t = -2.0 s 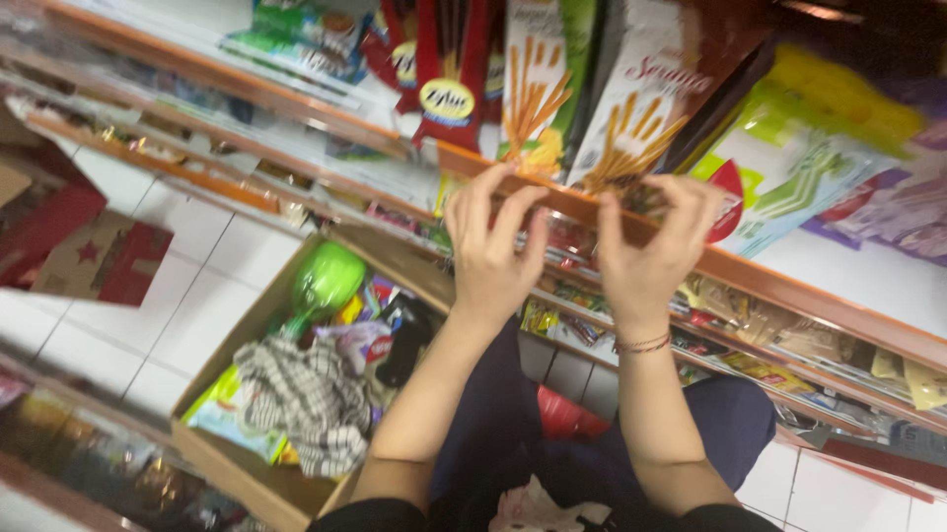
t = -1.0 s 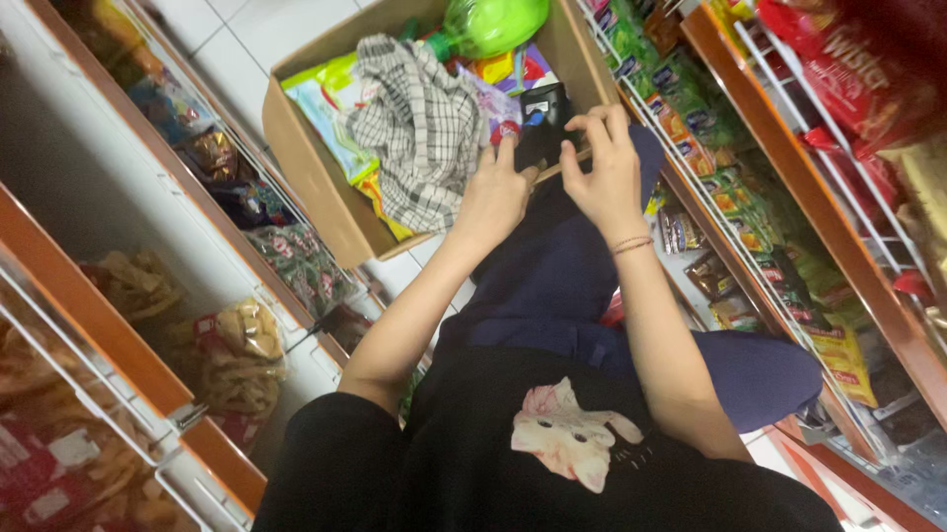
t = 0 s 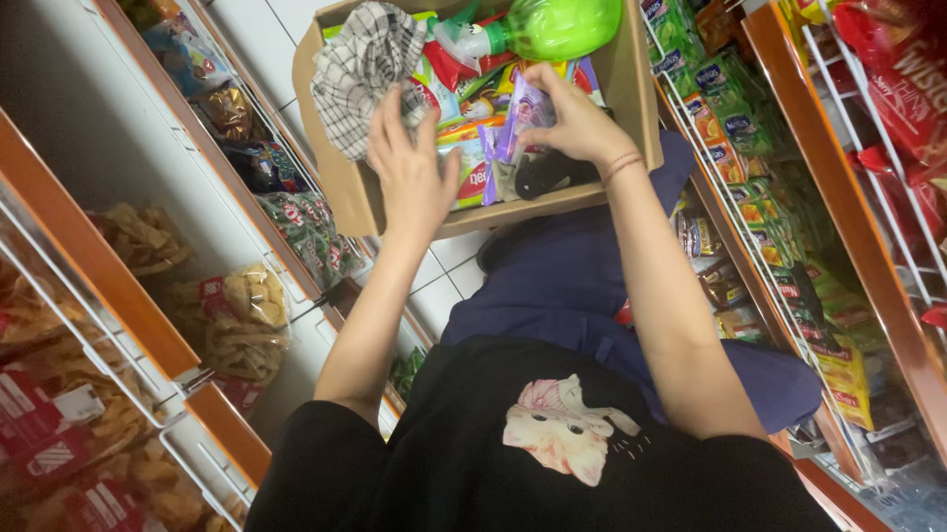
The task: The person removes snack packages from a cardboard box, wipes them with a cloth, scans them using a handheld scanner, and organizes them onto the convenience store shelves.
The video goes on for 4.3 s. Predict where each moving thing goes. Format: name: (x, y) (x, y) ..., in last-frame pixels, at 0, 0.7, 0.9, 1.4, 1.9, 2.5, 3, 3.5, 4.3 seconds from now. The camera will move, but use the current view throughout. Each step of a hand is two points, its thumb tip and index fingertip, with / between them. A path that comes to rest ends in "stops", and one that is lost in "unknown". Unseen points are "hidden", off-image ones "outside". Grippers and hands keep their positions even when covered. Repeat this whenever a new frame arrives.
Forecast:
purple Nabati wafer pack: (527, 115) (677, 116) (691, 143) (771, 180) (900, 297) outside outside outside outside
beige cloth: (506, 177) (526, 151) (524, 161) (702, 204) (874, 284) outside (854, 258) outside (753, 327)
checkered cloth: (367, 74) (416, 133) stops
left hand: (456, 156)/(434, 116) (515, 179)/(508, 161) (518, 164)/(506, 145) (696, 305)/(709, 216) (804, 353)/(896, 313) (848, 418)/outside (828, 294)/(883, 228) (917, 420)/outside (736, 352)/(765, 340)
right hand: (513, 141)/(519, 75) (744, 103)/(698, 61) (769, 135)/(693, 85) (807, 217)/(742, 129) (929, 364)/(858, 234) outside outside outside outside

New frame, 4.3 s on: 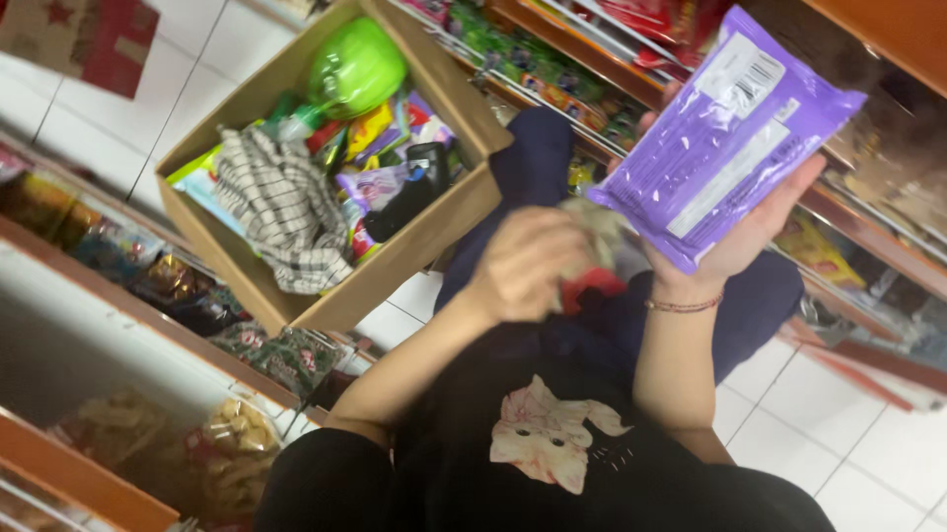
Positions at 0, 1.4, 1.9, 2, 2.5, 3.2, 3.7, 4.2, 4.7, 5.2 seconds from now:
purple Nabati wafer pack: (728, 140) (452, 138) (507, 88) (518, 78) (493, 159) (509, 156) (521, 153) (547, 131) (543, 144) (499, 145)
beige cloth: (589, 244) hidden (388, 178) stops
checkered cloth: (281, 204) (379, 146) (444, 122) (455, 161) (444, 163) (489, 140) (305, 119) (297, 207) stops
black handheld barcode scanner: (410, 189) (410, 189) (410, 189) (410, 189) (410, 189) (410, 189) (410, 189) (410, 189) (471, 169) (425, 165)
left hand: (566, 272)/(586, 251) (429, 217)/(390, 149) (493, 240)/(489, 190) (492, 244)/(491, 208) (470, 229)/(440, 175) (565, 238)/(552, 181) (380, 145)/(341, 85) (454, 191)/(463, 159) (441, 170)/(432, 169) (444, 183)/(423, 151)
right hand: (825, 164)/(743, 94) (464, 152)/(421, 123) (503, 132)/(502, 86) (548, 109)/(508, 75) (496, 186)/(490, 106) (585, 163)/(531, 119) (584, 139)/(493, 113) (585, 124)/(515, 108) (572, 132)/(519, 130) (531, 173)/(540, 113)

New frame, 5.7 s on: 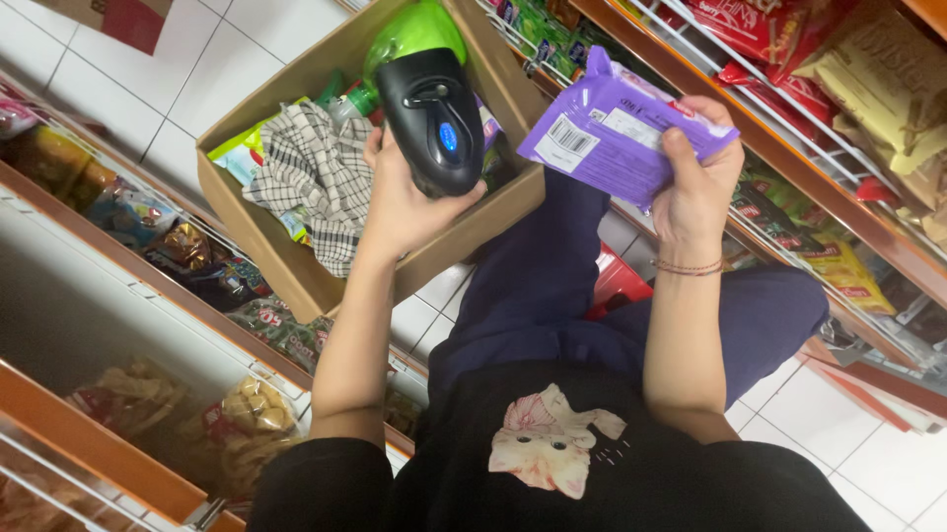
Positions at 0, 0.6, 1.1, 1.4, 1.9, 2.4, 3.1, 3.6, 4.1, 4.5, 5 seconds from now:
purple Nabati wafer pack: (624, 130) (649, 132) (648, 132) (594, 136) (571, 145) (756, 145) outside outside outside outside hidden
black handheld barcode scanner: (432, 121) (557, 222) (502, 163) (458, 139) (451, 192) stops
left hand: (478, 193)/(451, 134) (534, 291)/(547, 244) (512, 220)/(484, 170) (473, 173)/(430, 131) (537, 160)/(554, 121) (607, 153)/(631, 86) outside outside outside outside (945, 218)/outside
right hand: (664, 130)/(690, 105) (692, 130)/(710, 113) (686, 133)/(705, 117) (618, 147)/(646, 132) (521, 225)/(556, 196) (679, 189)/(738, 132) outside outside outside outside outside

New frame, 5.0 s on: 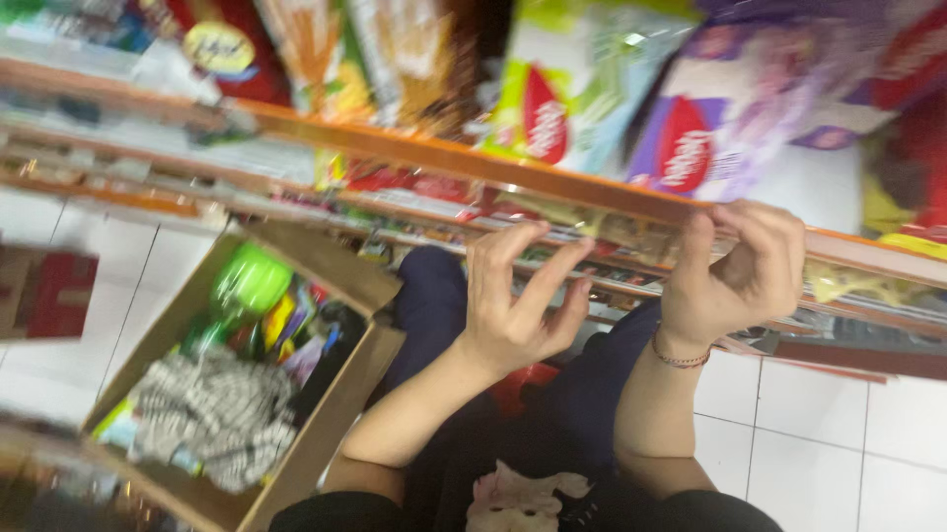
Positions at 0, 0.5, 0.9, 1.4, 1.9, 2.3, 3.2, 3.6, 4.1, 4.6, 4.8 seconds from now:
yellow Nabati wafer pack: (278, 321) (278, 321) (289, 318) (264, 311) (340, 306) (377, 280) (780, 126) (775, 113) (738, 107) (724, 107) (714, 106)
left hand: (578, 279)/(582, 241) (329, 352)/(322, 341) (295, 328)/(296, 325) (274, 333)/(265, 337) (263, 351)/(236, 339) (354, 330)/(344, 308) (672, 173)/(660, 121) (672, 159)/(660, 112) (652, 158)/(638, 103) (646, 177)/(655, 138) (611, 216)/(623, 183)
right hand: (704, 208)/(719, 209) (367, 302)/(363, 298) (307, 324)/(302, 322) (308, 343)/(274, 301) (341, 320)/(339, 274) (397, 289)/(403, 241) (749, 179)/(846, 139) (741, 168)/(829, 130) (720, 176)/(799, 129) (709, 182)/(772, 151) (702, 187)/(775, 155)

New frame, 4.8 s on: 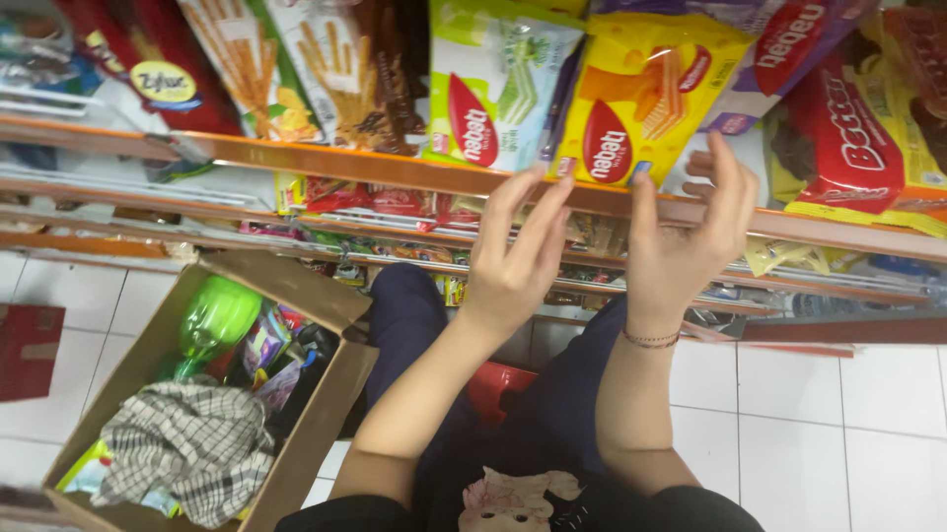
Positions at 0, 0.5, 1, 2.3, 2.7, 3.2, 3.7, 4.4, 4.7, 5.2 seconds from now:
checkered cloth: (188, 451) (188, 451) (194, 392) (245, 387) stops
green spray bottle: (213, 322) (213, 322) (213, 322) (234, 327) (420, 302) (587, 290) (661, 353) (497, 261) (490, 270) (482, 267)
left hand: (558, 210)/(563, 177) (247, 387)/(216, 367) (225, 421)/(185, 401) (211, 411)/(176, 394) (369, 390)/(360, 350) (502, 371)/(505, 347) (553, 401)/(559, 378) (485, 282)/(488, 271) (489, 272)/(497, 272) (484, 259)/(487, 264)
right hand: (642, 178)/(701, 143) (305, 298)/(305, 272) (236, 342)/(219, 316) (276, 327)/(285, 268) (463, 305)/(459, 265) (567, 342)/(586, 297) (668, 395)/(637, 340) (499, 283)/(505, 270) (505, 262)/(515, 253) (494, 257)/(503, 250)

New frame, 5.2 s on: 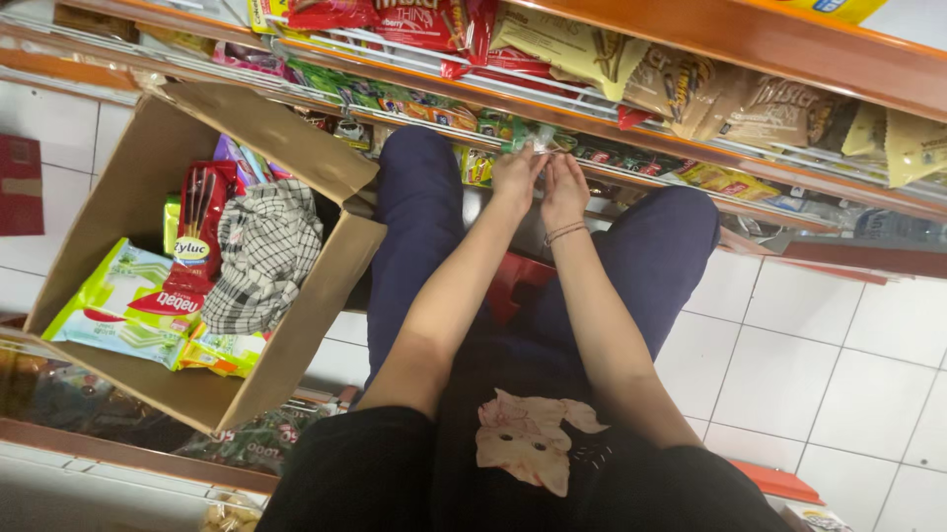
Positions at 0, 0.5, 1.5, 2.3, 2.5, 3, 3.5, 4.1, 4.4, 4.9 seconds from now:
open cardboard box: (204, 254) (204, 254) (201, 232) (89, 275) (156, 293) (510, 312) (665, 310) (642, 290) (638, 289) (648, 254)
checkered cloth: (263, 254) (263, 254) (265, 229) (228, 311) (292, 346) (575, 408) (704, 402) (688, 353) (680, 342) (683, 311)
green spray bottle: (536, 137) (515, 128) hidden hidden hidden hidden hidden hidden hidden hidden
left hand: (532, 133)/(535, 139) (524, 120)/(514, 116) (137, 329)/(123, 324) outside outside (257, 300)/(250, 258) (463, 246)/(475, 208) (486, 218)/(492, 183) (484, 210)/(491, 180) (491, 183)/(496, 157)
right hand: (563, 117)/(573, 111) (556, 137)/(560, 133) (275, 140)/(277, 124) (328, 158)/(354, 170) (432, 187)/(457, 207) (725, 338)/(727, 352) (838, 373)/(832, 386) (802, 323)/(797, 336) (785, 319)/(811, 315) (626, 375)/(625, 342)

